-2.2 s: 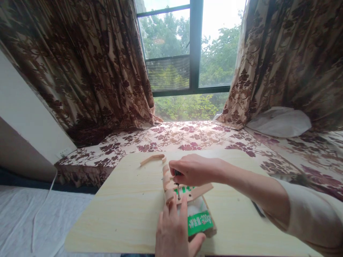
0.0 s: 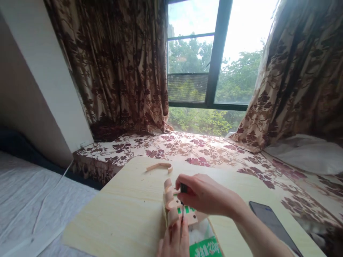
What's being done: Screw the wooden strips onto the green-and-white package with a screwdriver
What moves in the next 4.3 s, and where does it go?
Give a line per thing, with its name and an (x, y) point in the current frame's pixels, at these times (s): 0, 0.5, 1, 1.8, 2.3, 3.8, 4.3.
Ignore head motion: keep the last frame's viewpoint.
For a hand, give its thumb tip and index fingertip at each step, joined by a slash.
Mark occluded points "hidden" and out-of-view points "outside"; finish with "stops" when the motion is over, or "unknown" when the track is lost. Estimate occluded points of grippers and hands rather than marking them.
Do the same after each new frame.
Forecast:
black-handled screwdriver: (183, 199) (186, 206) (186, 201) (185, 200) (187, 203) (187, 200) (187, 200)
right hand: (183, 195)/(179, 192) (188, 205)/(187, 208) (184, 201)/(187, 203) (182, 195)/(185, 197) (183, 199)/(184, 199) (183, 193)/(191, 198) (182, 193)/(188, 196)

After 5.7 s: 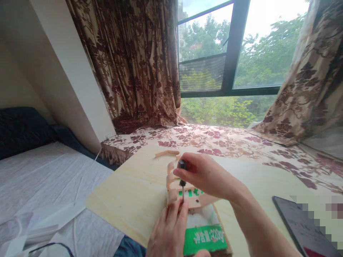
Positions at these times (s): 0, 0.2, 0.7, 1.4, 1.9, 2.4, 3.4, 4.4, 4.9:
right hand: (177, 173)/(186, 176) (177, 178)/(183, 183) (177, 175)/(184, 180) (177, 176)/(184, 181) (176, 178)/(189, 181) (179, 178)/(186, 181) (180, 177)/(189, 181) (182, 177)/(187, 181) (181, 173)/(185, 177)

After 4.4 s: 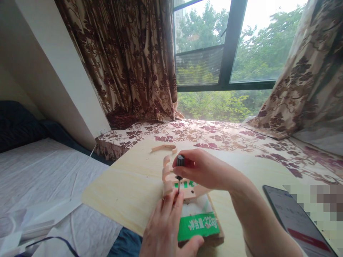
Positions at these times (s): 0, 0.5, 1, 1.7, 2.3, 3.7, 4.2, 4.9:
right hand: (176, 170)/(182, 174) (175, 166)/(179, 170) (171, 169)/(182, 173) (174, 164)/(185, 167) (174, 166)/(183, 169) (175, 166)/(183, 168) (175, 168)/(183, 171) (175, 170)/(184, 173)

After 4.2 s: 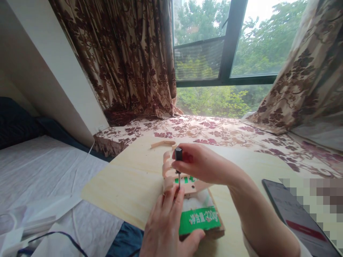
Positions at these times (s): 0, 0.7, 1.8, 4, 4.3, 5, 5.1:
black-handled screwdriver: (179, 168) (180, 168) (180, 168) (188, 192) (188, 192) (189, 151) (189, 157)
right hand: (176, 164)/(183, 167) (176, 165)/(184, 169) (174, 161)/(186, 165) (190, 198)/(187, 197) (189, 197)/(187, 197) (183, 152)/(188, 153) (179, 155)/(187, 158)

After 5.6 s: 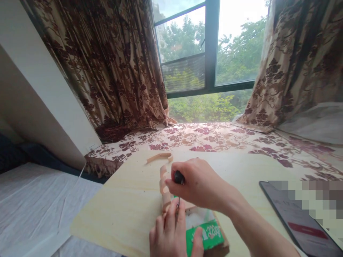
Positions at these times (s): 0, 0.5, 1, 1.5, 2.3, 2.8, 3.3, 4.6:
black-handled screwdriver: (178, 186) (179, 187) (170, 186) (172, 180) (173, 182) (176, 185) (176, 185) (178, 187)
green-and-white package with wooden strips: (189, 207) (189, 208) (189, 214) (189, 215) (189, 209) stops
right hand: (171, 180)/(180, 186) (170, 180)/(179, 185) (149, 183)/(160, 197) (154, 172)/(166, 187) (153, 167)/(165, 181) (170, 172)/(166, 174) (171, 177)/(166, 178) (169, 179)/(166, 182)

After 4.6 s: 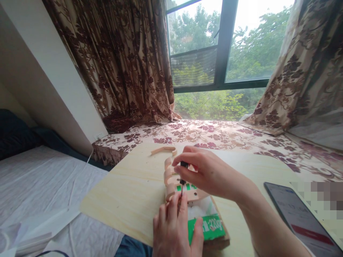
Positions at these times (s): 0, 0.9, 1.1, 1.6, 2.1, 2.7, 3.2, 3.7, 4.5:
right hand: (176, 169)/(172, 172) (173, 173)/(172, 174) (172, 166)/(182, 169) (174, 167)/(184, 168) (175, 166)/(184, 168) (173, 171)/(182, 176) (173, 167)/(184, 172) (173, 167)/(184, 171) (173, 170)/(187, 175)

